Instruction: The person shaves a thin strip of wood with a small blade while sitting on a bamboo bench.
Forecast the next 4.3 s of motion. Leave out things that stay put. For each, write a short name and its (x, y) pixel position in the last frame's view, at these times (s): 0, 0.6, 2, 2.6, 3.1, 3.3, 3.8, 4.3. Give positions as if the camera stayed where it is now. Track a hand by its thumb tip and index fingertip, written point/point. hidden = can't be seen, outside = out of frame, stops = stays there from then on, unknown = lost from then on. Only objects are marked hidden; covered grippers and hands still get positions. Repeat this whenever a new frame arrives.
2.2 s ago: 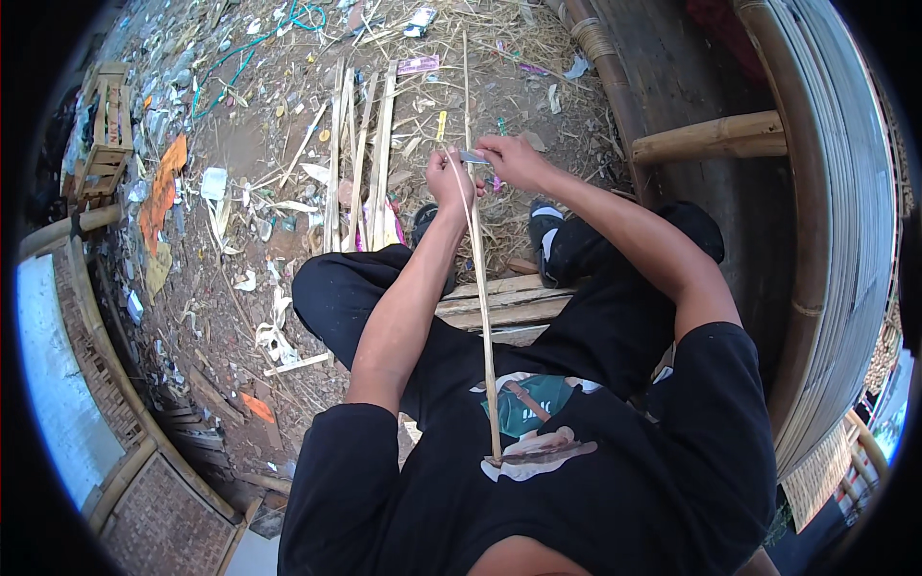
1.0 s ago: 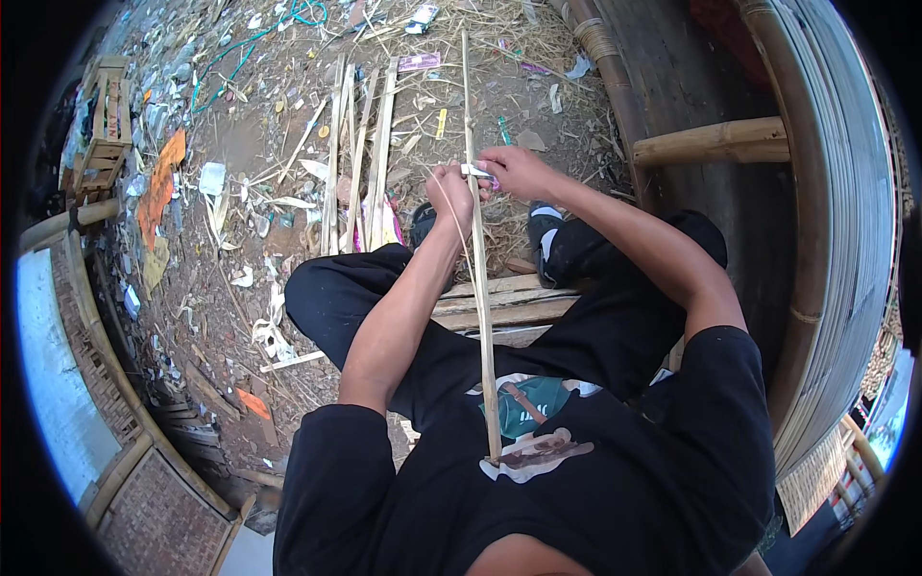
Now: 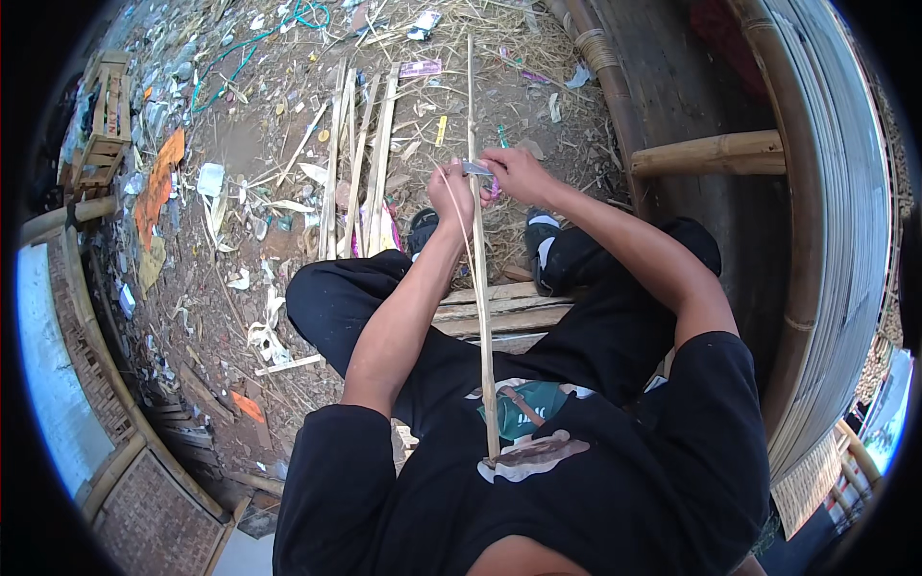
left hand: (453, 153)/(463, 165) (456, 159)/(465, 170) (464, 153)/(476, 168) (474, 159)/(484, 174) (473, 162)/(476, 181) (472, 164)/(477, 182) (464, 155)/(478, 170) (469, 162)/(474, 177)
right hand: (485, 160)/(487, 163) (486, 167)/(494, 173) (486, 164)/(499, 182) (491, 165)/(507, 185) (489, 166)/(498, 187) (487, 170)/(503, 188) (484, 161)/(499, 181) (485, 166)/(497, 181)

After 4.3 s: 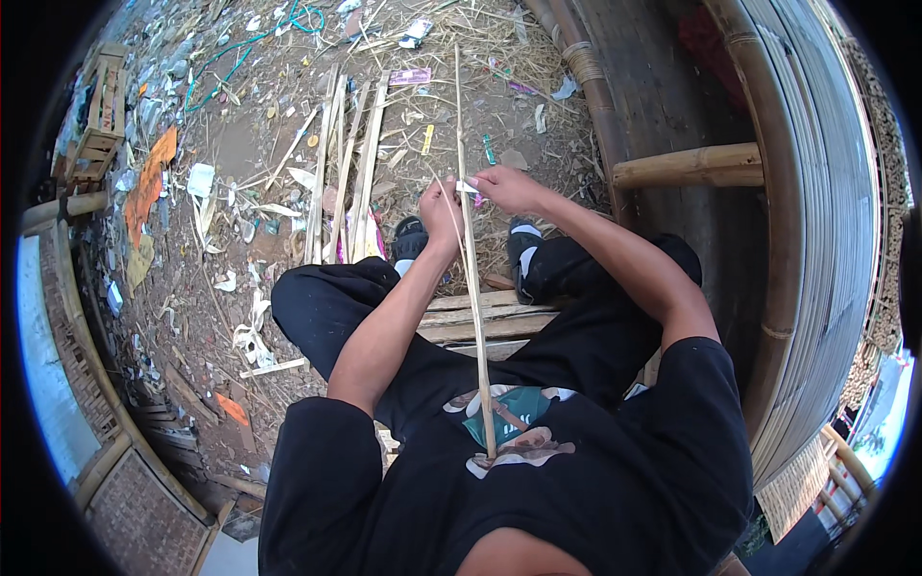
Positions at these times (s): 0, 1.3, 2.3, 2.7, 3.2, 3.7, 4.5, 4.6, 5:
long thin bamboo strip: (470, 251) (444, 237) (460, 252) (464, 253) (469, 261) (470, 262) (471, 255) (472, 257) (471, 264)
small knife: (470, 187) (451, 171) (461, 205) (461, 207) (467, 218) (469, 220) (472, 225) (473, 226) (473, 238)
left hand: (453, 172)/(458, 187) (432, 155)/(442, 165) (445, 187)/(452, 205) (445, 192)/(446, 211) (445, 206)/(452, 222) (449, 212)/(454, 227) (456, 213)/(460, 230) (455, 214)/(461, 230) (454, 221)/(459, 240)
right hand: (469, 176)/(480, 191) (448, 162)/(468, 174) (458, 196)/(474, 207) (462, 196)/(476, 204) (466, 208)/(481, 213) (469, 214)/(481, 219) (474, 217)/(491, 228) (474, 225)/(491, 236) (477, 229)/(492, 239)

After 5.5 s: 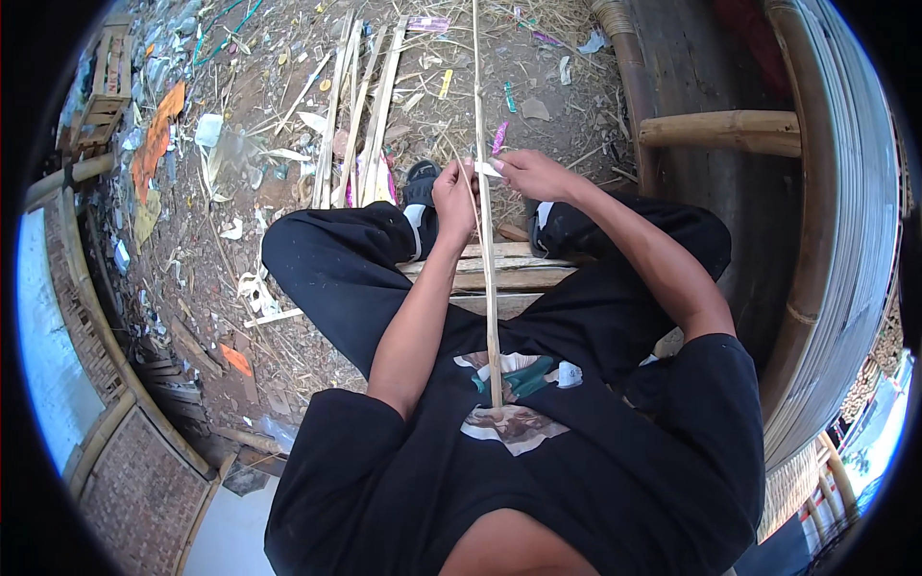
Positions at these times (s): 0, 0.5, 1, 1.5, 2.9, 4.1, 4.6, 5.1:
small knife: (488, 168) (476, 171) (474, 167) (481, 131) (471, 157) (484, 181) stops
left hand: (470, 156)/(476, 173) (460, 201)/(502, 210) (470, 197)/(496, 213) (473, 182)/(493, 196) (455, 142)/(473, 159) (453, 162)/(465, 187) (467, 162)/(463, 173) (468, 165)/(466, 173)
right hand: (493, 159)/(506, 172) (482, 166)/(489, 181) (483, 160)/(486, 169) (488, 130)/(488, 141) (485, 144)/(494, 151) (490, 170)/(501, 182) (488, 165)/(496, 172) (494, 168)/(493, 168)

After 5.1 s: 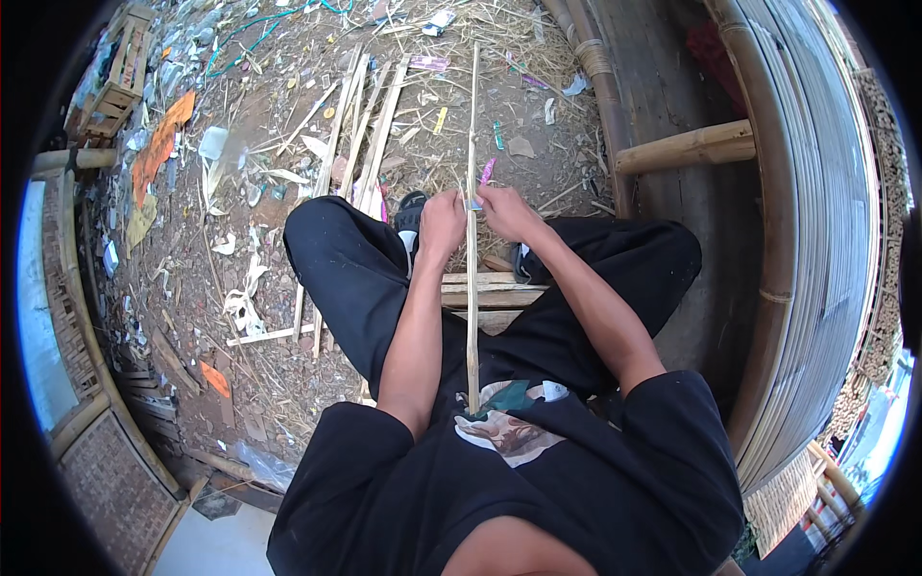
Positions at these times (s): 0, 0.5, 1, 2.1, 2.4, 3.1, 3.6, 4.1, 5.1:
long thin bamboo strip: (471, 230) (471, 231) (474, 234) (474, 240) (473, 244) (466, 240) (467, 234) (472, 178) (470, 162)
small knife: (474, 204) (473, 211) (474, 215) (474, 230) (475, 238) (472, 270) (457, 255) (461, 173) (465, 169)
left hand: (458, 191)/(456, 198) (459, 195)/(456, 203) (462, 199)/(456, 211) (460, 217)/(457, 227) (460, 222)/(458, 233) (455, 253)/(449, 267) (458, 247)/(460, 254) (467, 173)/(470, 178) (467, 164)/(469, 167)
right hand: (482, 194)/(480, 195) (482, 203)/(482, 203) (482, 208)/(486, 210) (484, 221)/(486, 224) (483, 226)/(487, 228) (481, 262)/(488, 266) (471, 235)/(471, 244) (475, 165)/(469, 151) (476, 156)/(476, 135)

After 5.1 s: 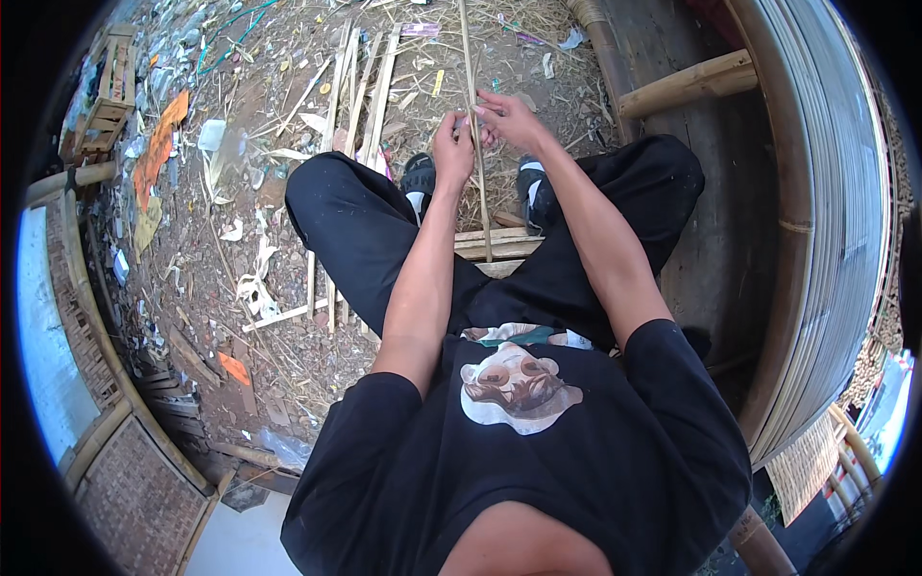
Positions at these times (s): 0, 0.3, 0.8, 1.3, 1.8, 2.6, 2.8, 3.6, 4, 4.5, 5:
small knife: (468, 122) (473, 122) (481, 126) (484, 138) (480, 141) (483, 141) (480, 142) (479, 144) (482, 145) (482, 150) (483, 161)
left hand: (469, 116)/(472, 119) (472, 116)/(475, 120) (464, 119)/(463, 124) (467, 130)/(467, 132) (466, 133)/(464, 138) (465, 139)/(465, 143) (467, 137)/(466, 140) (467, 134)/(468, 135) (468, 137)/(469, 140) (470, 140)/(470, 145) (470, 152)/(470, 155)
right hand: (477, 108)/(476, 89) (479, 109)/(477, 92) (485, 114)/(486, 117) (490, 128)/(489, 130) (489, 136)/(489, 137) (491, 137)/(489, 136) (488, 137)/(487, 137) (487, 137)/(485, 138) (490, 140)/(487, 140) (491, 145)/(487, 144) (491, 154)/(488, 152)

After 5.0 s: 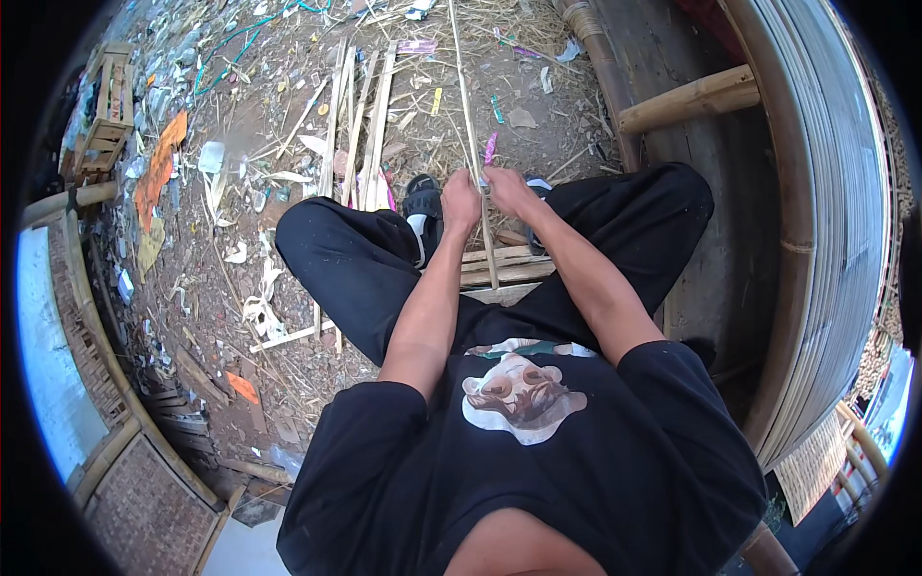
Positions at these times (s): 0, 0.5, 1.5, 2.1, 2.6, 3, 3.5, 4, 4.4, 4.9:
long thin bamboo strip: (473, 144) (472, 153) (474, 166) (469, 141) (459, 107) (448, 110) (438, 102) (406, 119) (401, 112) (413, 113)
small knife: (483, 184) (483, 193) (487, 213) (487, 220) (471, 166) (463, 151) (454, 126) (448, 149) (453, 124) (438, 57)
left hand: (468, 176)/(469, 178) (472, 184)/(471, 186) (479, 202)/(477, 207) (480, 163)/(482, 169) (472, 104)/(469, 101) (449, 66)/(451, 81) (389, 36)/(422, 49) (372, 39)/(401, 58) (341, 46)/(369, 56) (365, 52)/(397, 76)
right hand: (490, 176)/(487, 174) (492, 188)/(489, 186) (498, 215)/(496, 212) (487, 224)/(497, 224) (492, 168)/(494, 165) (487, 150)/(485, 145) (477, 139)/(477, 132) (468, 150)/(452, 144) (488, 119)/(475, 109) (459, 74)/(446, 91)

